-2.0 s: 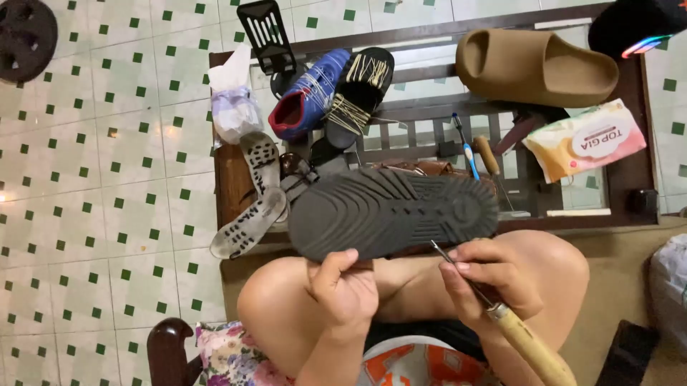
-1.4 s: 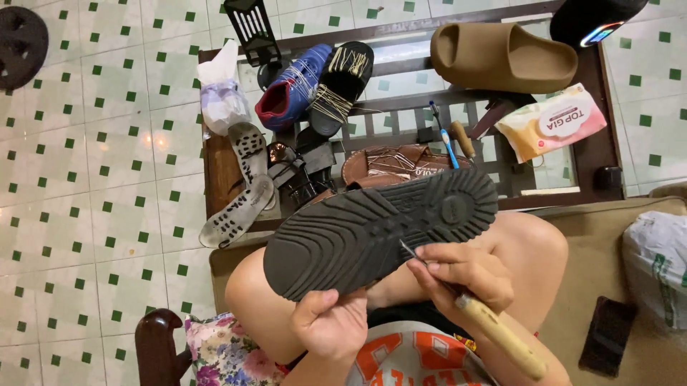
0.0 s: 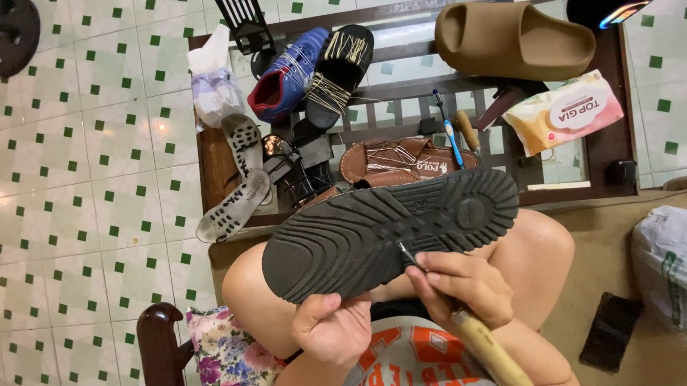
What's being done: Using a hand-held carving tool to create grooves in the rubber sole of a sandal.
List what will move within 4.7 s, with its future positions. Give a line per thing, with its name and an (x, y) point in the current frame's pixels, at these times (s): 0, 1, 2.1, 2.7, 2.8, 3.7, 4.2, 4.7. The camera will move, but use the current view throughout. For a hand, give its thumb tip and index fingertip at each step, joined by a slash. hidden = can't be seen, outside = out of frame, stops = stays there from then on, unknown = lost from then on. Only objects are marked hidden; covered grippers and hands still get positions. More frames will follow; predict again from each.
carving tool with pale wooden handle: (466, 321) (446, 348) (440, 355) (516, 301) (514, 305) (449, 333) (447, 330) (492, 317)
left hand: (332, 303)/(328, 258) (333, 299)/(328, 255) (337, 299)/(331, 250) (329, 297)/(330, 258) (328, 296)/(329, 256) (349, 314)/(350, 267) (354, 317)/(351, 271) (346, 318)/(353, 291)
right hand: (416, 273)/(436, 280) (399, 301)/(416, 311) (389, 311)/(403, 318) (465, 249)/(489, 259) (467, 252)/(491, 264) (420, 266)/(434, 283) (424, 263)/(439, 280) (457, 248)/(479, 265)

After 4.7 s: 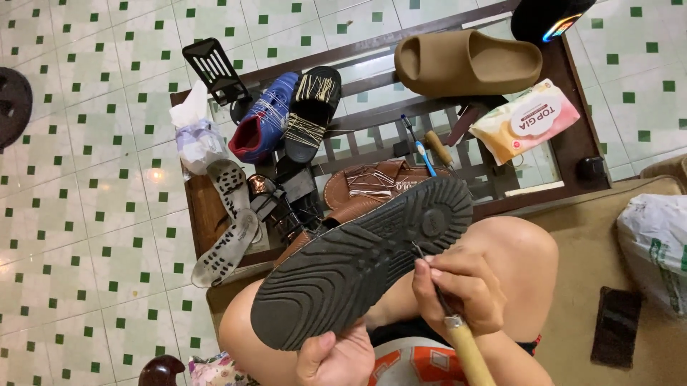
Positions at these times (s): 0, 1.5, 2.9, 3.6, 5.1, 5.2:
brown sandal with black rubber sole: (363, 263) (364, 261) (279, 306) (277, 305) (265, 300) (265, 299)
carving tool with pale wooden handle: (456, 327) (554, 267) (456, 330) (466, 318) (475, 320) (460, 335)
left hand: (330, 343)/(332, 315) (297, 320)/(290, 279) (379, 313)/(371, 248) (373, 313)/(361, 246) (359, 312)/(337, 246) (360, 313)/(338, 248)
right hand: (420, 264)/(439, 278) (490, 239)/(510, 238) (385, 306)/(398, 306) (398, 285)/(412, 290) (409, 284)/(424, 290) (396, 295)/(408, 299)

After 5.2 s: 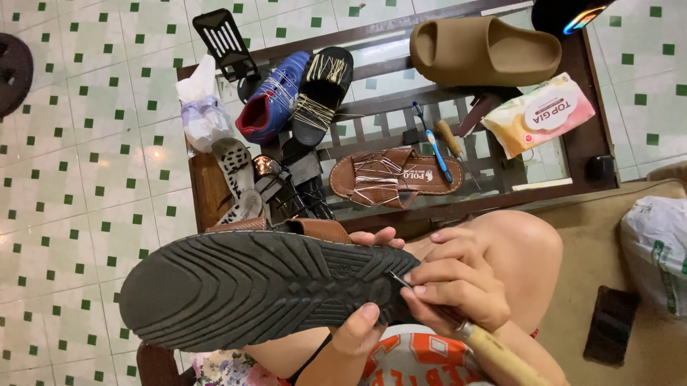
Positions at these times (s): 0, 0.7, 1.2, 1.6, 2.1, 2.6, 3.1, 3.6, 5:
brown sandal with black rubber sole: (273, 289) (282, 266) (298, 245) (295, 246) (296, 250) (296, 251) (298, 251) (299, 248) (302, 246)
carving tool with pale wooden handle: (471, 333) (466, 343) (461, 345) (462, 354) (464, 358) (467, 356) (465, 358) (467, 363) (461, 364)
left hand: (369, 307)/(348, 239) (331, 314)/(372, 231) (326, 292)/(375, 230) (328, 290)/(375, 233) (326, 294)/(374, 235) (325, 296)/(374, 236) (327, 294)/(377, 236) (328, 295)/(381, 234) (335, 297)/(387, 240)
right hand: (405, 290)/(419, 295) (403, 303)/(413, 309) (401, 307)/(411, 313) (398, 318)/(408, 323) (404, 318)/(412, 325) (407, 314)/(412, 320) (406, 314)/(416, 326) (406, 316)/(413, 328) (400, 321)/(408, 326)

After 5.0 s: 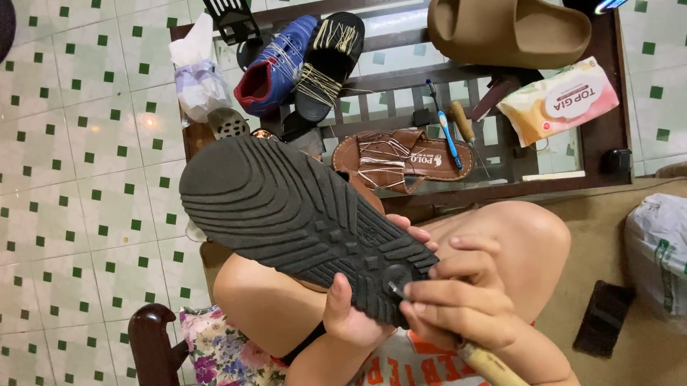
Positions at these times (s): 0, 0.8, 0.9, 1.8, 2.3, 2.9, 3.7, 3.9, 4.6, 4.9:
carving tool with pale wooden handle: (470, 352) (469, 358) (473, 347) (475, 335) (472, 344) (475, 340) (474, 349) (475, 356) (479, 344) (479, 347)
right hand: (408, 304)/(416, 311) (402, 316)/(404, 315) (413, 300)/(419, 309) (416, 285)/(421, 291) (411, 300)/(416, 310) (411, 293)/(419, 299) (410, 303)/(416, 307) (404, 314)/(409, 313) (414, 302)/(420, 307) (413, 298)/(422, 305)

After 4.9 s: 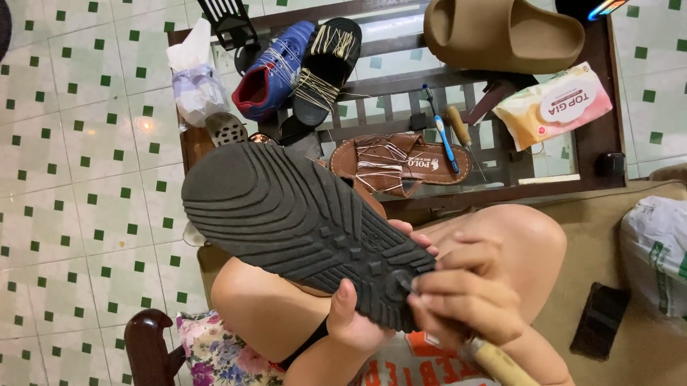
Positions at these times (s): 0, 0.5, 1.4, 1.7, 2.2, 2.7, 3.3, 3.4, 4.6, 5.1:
carving tool with pale wooden handle: (479, 348) (472, 355) (482, 342) (482, 344) (479, 344) (472, 352) (483, 354) (479, 363) (473, 363) (483, 353)
right hand: (413, 300)/(422, 307) (404, 312)/(412, 318) (419, 291)/(428, 297) (419, 294)/(427, 298) (416, 293)/(428, 301) (409, 307)/(413, 309) (419, 303)/(428, 311) (415, 314)/(426, 320) (408, 322)/(420, 325) (415, 318)/(422, 319)

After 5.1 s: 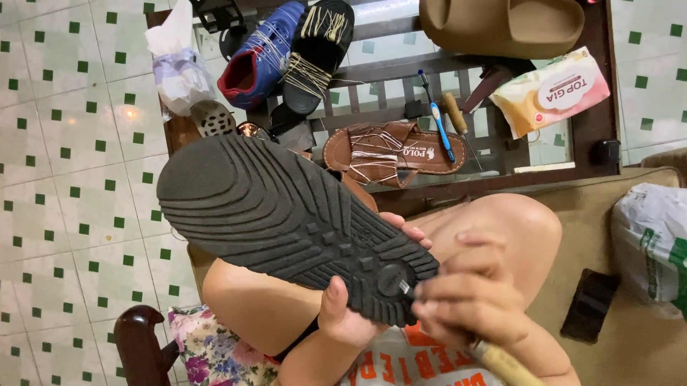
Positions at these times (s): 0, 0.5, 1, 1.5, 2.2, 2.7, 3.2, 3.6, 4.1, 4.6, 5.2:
right hand: (413, 314)/(420, 316) (429, 285)/(438, 294) (423, 292)/(434, 302) (416, 301)/(428, 309) (414, 306)/(423, 313) (412, 302)/(421, 309) (410, 310)/(416, 317) (418, 295)/(427, 301) (416, 290)/(429, 297) (412, 296)/(423, 301) (402, 300)/(413, 306)

